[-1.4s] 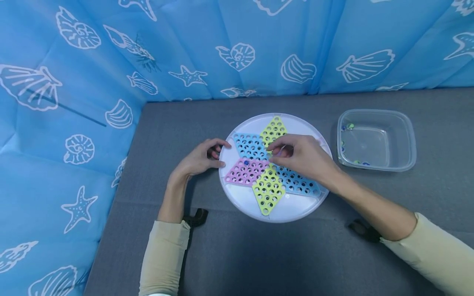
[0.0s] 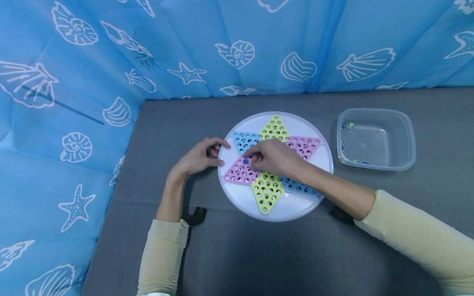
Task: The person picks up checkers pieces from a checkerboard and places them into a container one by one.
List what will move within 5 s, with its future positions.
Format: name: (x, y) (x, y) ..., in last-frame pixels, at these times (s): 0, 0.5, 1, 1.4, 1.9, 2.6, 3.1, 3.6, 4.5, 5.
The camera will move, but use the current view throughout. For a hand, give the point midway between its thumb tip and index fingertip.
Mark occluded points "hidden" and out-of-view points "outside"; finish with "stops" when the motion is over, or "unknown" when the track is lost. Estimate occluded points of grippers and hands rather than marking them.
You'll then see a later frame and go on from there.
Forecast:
blue glass marble: (246, 162) (246, 161) (246, 160) (248, 158) (256, 152) (278, 147) (308, 137) (334, 128) (352, 126) (350, 129)
right hand: (251, 161) (247, 165) (247, 163) (250, 160) (257, 156) (281, 149) (310, 139) (337, 129) (355, 127) (354, 128)

